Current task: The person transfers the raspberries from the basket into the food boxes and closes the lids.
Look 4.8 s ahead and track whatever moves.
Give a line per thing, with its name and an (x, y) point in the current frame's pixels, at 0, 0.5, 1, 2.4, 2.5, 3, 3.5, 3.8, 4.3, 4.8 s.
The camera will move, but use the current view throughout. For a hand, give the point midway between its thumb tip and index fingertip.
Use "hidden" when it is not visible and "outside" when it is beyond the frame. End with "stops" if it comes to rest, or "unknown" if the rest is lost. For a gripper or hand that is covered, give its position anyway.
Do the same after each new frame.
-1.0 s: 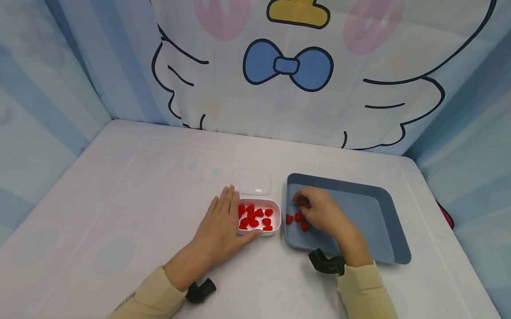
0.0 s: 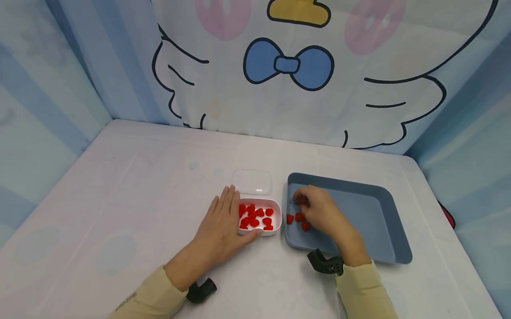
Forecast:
red raspberry: (303, 206) (301, 199) (299, 194) (271, 204) (268, 205) (259, 216) stops
right hand: (299, 204) (298, 198) (296, 196) (267, 206) (265, 207) (273, 202) (288, 195) (291, 196) (295, 200) (297, 203)

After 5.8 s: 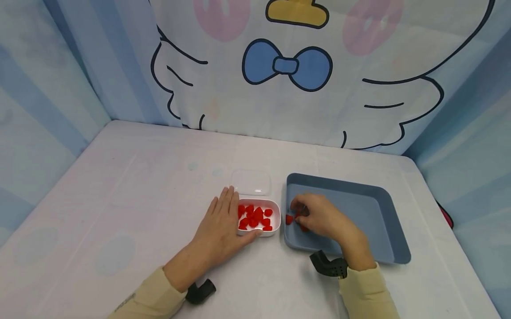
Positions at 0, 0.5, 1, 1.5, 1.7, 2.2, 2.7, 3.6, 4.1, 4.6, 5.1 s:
red raspberry: (298, 216) (298, 215) (299, 209) (295, 202) (290, 201) (274, 207) (264, 215) (258, 227) stops
right hand: (296, 214) (296, 214) (296, 209) (292, 202) (287, 202) (271, 209) (264, 214) (266, 212) (279, 205) (293, 204) (298, 212)

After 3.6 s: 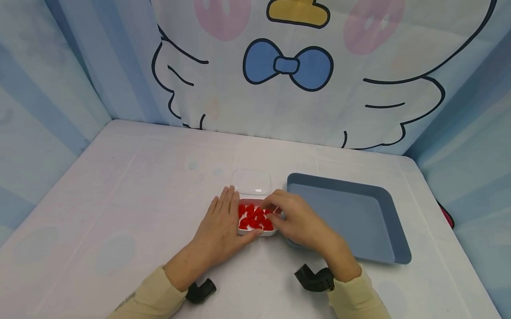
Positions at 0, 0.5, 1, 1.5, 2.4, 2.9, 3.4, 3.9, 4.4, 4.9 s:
red raspberry: (305, 227) (305, 227) (305, 227) (305, 227) (303, 226) (300, 226) (300, 224) (296, 221) (297, 218) (295, 210)
right hand: (266, 212) (279, 205) (294, 204) (299, 211) (300, 222) (300, 224) (299, 222) (296, 220) (297, 216) (293, 207)

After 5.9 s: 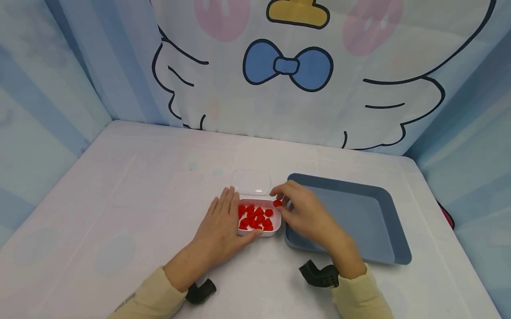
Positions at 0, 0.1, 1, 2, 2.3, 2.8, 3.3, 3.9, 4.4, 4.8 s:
red raspberry: (277, 204) (275, 204) (267, 213) stops
right hand: (276, 202) (274, 203) (270, 204) (285, 198) (288, 200) (290, 205) (289, 207) (291, 208) (291, 214) (291, 216)

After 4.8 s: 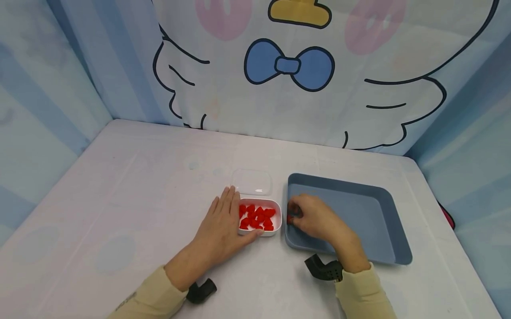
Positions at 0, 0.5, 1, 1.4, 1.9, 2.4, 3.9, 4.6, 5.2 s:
red raspberry: (290, 219) (290, 220) (290, 219) (292, 215) (292, 210) (293, 203) (266, 211) (265, 217) hidden
right hand: (291, 216) (291, 218) (292, 218) (293, 216) (294, 211) (293, 206) (265, 210) (268, 207) (282, 191)

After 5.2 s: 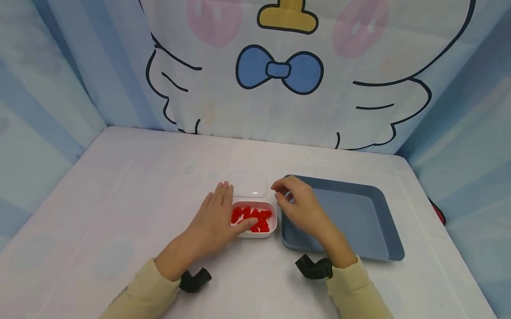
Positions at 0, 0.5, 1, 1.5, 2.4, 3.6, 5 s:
left hand: (245, 204) (246, 189) (237, 175) (235, 173) (231, 170) (241, 173) (239, 194)
right hand: (275, 192) (267, 182) (263, 172) (260, 175) (260, 170) (267, 167) (272, 194)

